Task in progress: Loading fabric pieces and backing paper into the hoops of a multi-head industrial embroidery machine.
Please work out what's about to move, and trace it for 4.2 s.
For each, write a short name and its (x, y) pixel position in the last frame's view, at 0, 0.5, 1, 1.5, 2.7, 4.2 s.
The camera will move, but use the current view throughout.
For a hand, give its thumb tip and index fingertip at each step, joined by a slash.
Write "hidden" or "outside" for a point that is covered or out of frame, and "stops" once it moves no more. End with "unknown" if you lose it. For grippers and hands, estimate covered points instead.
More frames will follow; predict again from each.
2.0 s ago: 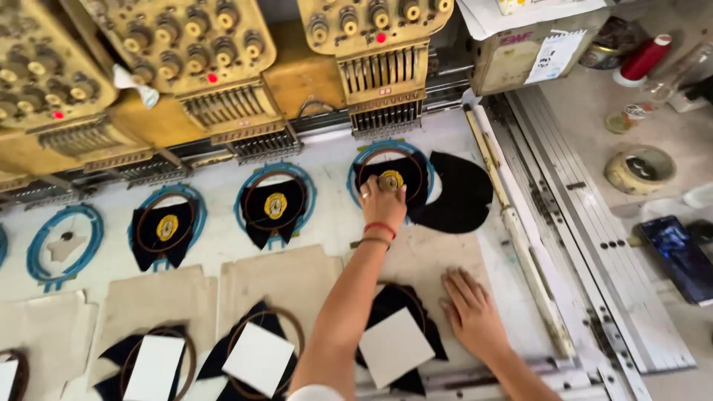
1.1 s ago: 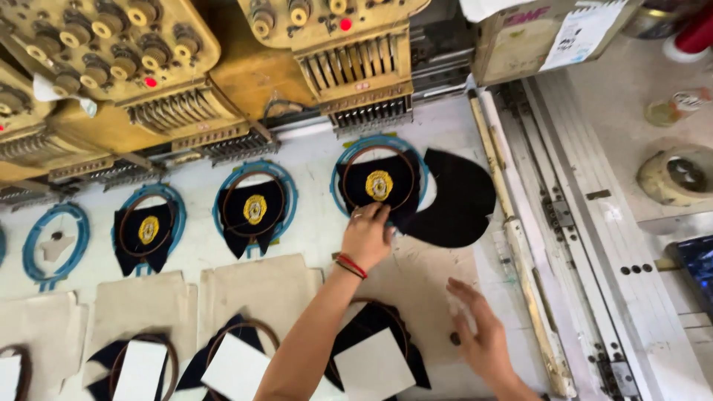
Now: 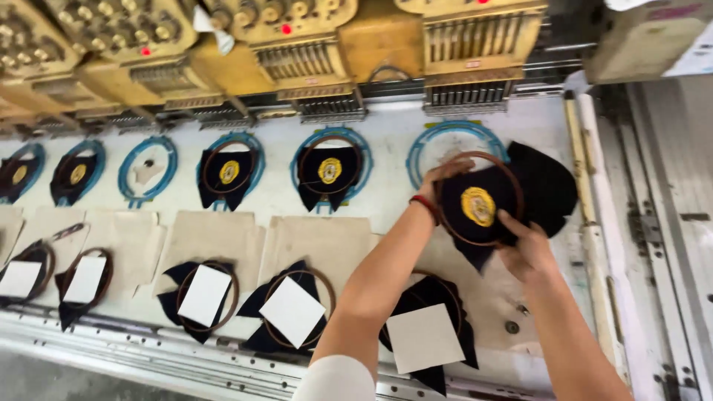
brown hoop with embroidered navy fabric: (479, 204) (391, 306) (352, 339) (354, 332) stops
brown hoop with embroidered navy fabric: (330, 170) (332, 171) (320, 169) (309, 184) (266, 269) hidden
brown hoop with embroidered navy fabric: (228, 172) (228, 172) (228, 172) (228, 172) (233, 171) (295, 258)
left hand: (471, 176)/(475, 164) (341, 155)/(345, 155) (330, 164)/(331, 151) (327, 213)/(329, 198) (230, 153)/(237, 152) (256, 203)/(266, 197)
right hand: (497, 203)/(498, 205) (415, 345)/(413, 309) (364, 339)/(391, 349) (324, 181)/(340, 191) (255, 291)/(264, 287) (284, 265)/(328, 261)

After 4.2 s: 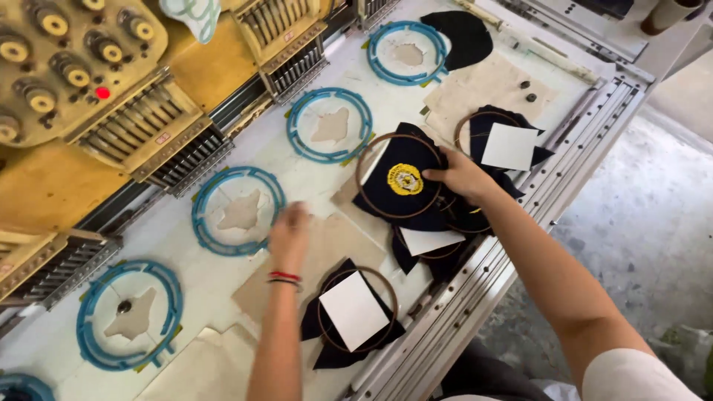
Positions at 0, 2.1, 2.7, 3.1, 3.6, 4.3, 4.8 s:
brown hoop with plain navy fabric: (498, 139) hidden hidden (488, 120) (510, 107) (404, 51) (398, 54)
right hand: (414, 175)/(429, 150) outside outside outside (518, 73)/(504, 82) (422, 27)/(415, 19) (419, 30)/(411, 20)

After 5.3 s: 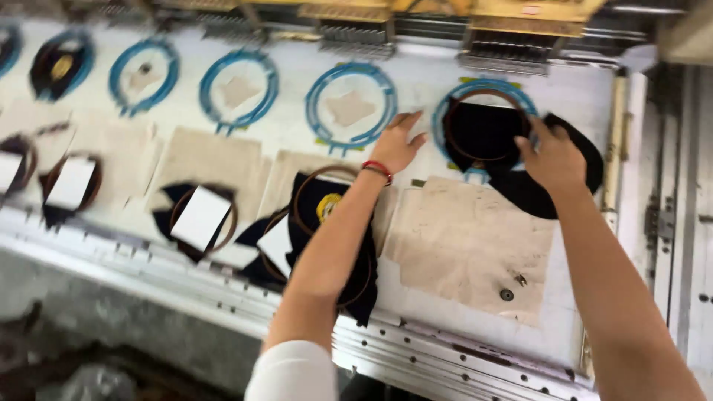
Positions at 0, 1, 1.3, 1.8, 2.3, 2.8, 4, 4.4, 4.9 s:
brown hoop with embroidered navy fabric: (305, 290) (305, 290) (305, 290) (307, 287) (357, 340) hidden hidden hidden hidden
brown hoop with embroidered navy fabric: hidden (292, 219) (310, 210) (309, 243) (383, 262) (398, 257) stops
brown hoop with embroidered navy fabric: (329, 209) (304, 259) (312, 247) (351, 278) (369, 307) (389, 298) stops
brown hoop with plain navy fabric: (273, 251) (273, 251) (273, 251) (273, 251) (273, 251) (273, 251) (295, 252) (295, 228) (273, 226)
white backing paper square: (276, 244) (276, 244) (276, 244) (276, 244) (276, 244) (287, 254) (344, 108) (318, 107) (318, 107)
left hand: (426, 135)/(422, 112) (267, 250)/(269, 231) (288, 248)/(290, 225) (287, 261)/(299, 243) (309, 278)/(325, 251) (267, 263)/(282, 242) (330, 128)/(340, 118) (286, 214)/(308, 195) (233, 208)/(252, 215)
right hand: (518, 139)/(534, 115) (342, 226)/(355, 224) (347, 208)/(364, 203) (355, 240)/(372, 228) (391, 278)/(419, 248) (318, 245)/(320, 225) (311, 267)/(330, 245) (316, 231)/(319, 214) (276, 240)/(262, 227)

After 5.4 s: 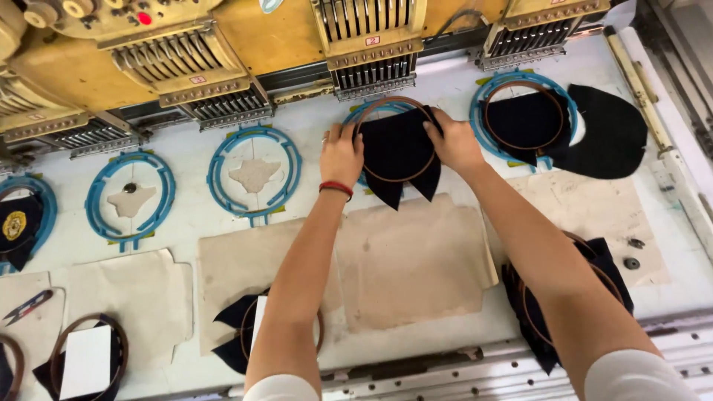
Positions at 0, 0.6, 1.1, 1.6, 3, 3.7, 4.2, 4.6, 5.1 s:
brown hoop with plain navy fabric: (254, 329) (254, 329) (254, 329) (254, 329) (254, 329) (254, 329) (254, 329) (254, 329) (268, 336)
white backing paper square: (260, 323) (260, 323) (260, 323) (260, 323) (270, 335) (230, 329) (217, 187) (242, 178) (200, 179)
left hand: (359, 135)/(353, 126) (352, 140)/(349, 128) (374, 272)/(376, 255) (356, 321)/(351, 301) (253, 332)/(242, 317) (235, 323)/(233, 304) (224, 190)/(218, 182) (243, 178)/(228, 165) (290, 298)/(294, 284)
right hand: (425, 124)/(427, 110) (418, 138)/(414, 120) (398, 3)/outside unknown

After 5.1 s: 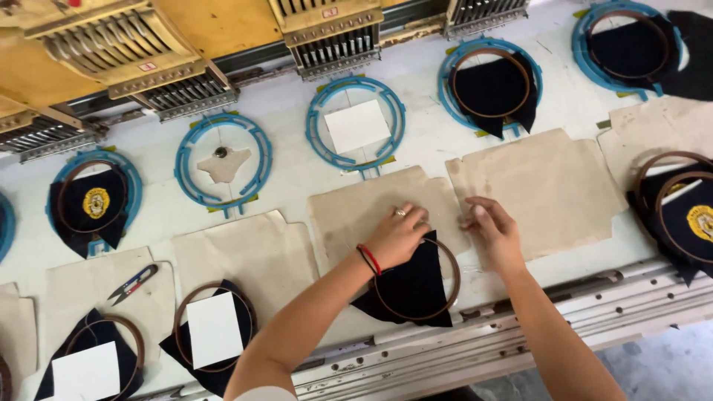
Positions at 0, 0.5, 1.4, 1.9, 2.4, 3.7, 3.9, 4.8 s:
brown hoop with embroidered navy fabric: (96, 202) (96, 202) (96, 202) (96, 202) (96, 202) (96, 202) (96, 202) (79, 212)
brown hoop with plain navy fabric: (414, 278) (371, 150) (352, 122) (354, 126) (355, 126) (348, 132) stops
left hand: (421, 242)/(424, 229) (332, 144)/(325, 141) (318, 120)/(315, 123) (319, 115)/(312, 121) (316, 114)/(318, 121) (244, 254)/(236, 237) (115, 276)/(103, 264) (77, 197)/(78, 196)
right hand: (480, 208)/(468, 200) (405, 140)/(410, 120) (381, 100)/(386, 85) (383, 111)/(389, 98) (382, 110)/(391, 100) (398, 115)/(399, 105) (323, 221)/(315, 210) (243, 276)/(242, 267)

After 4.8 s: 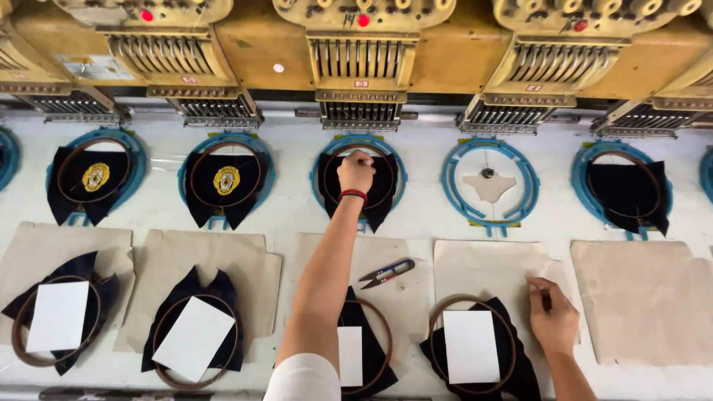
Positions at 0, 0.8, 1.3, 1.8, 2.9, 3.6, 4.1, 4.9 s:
brown hoop with embroidered navy fabric: (358, 182) (355, 178) (355, 183) (386, 206) (490, 264) (513, 285) (595, 333) (598, 331)
white backing paper square: (471, 346) (471, 346) (471, 346) (471, 346) (471, 346) (471, 346) (465, 333) (346, 179)
left hand: (364, 168)/(372, 168) (348, 116)/(350, 115) (372, 213)/(375, 201) (396, 238)/(405, 226) (424, 232)/(428, 213) (549, 312)/(549, 318) (459, 345)/(461, 303) (328, 187)/(322, 181)
right hand: (535, 290)/(530, 281) (530, 282)/(526, 273) (534, 287)/(529, 278) (426, 224)/(419, 218) (542, 281)/(536, 257) (581, 312)/(579, 287) (632, 332)/(663, 318) outside

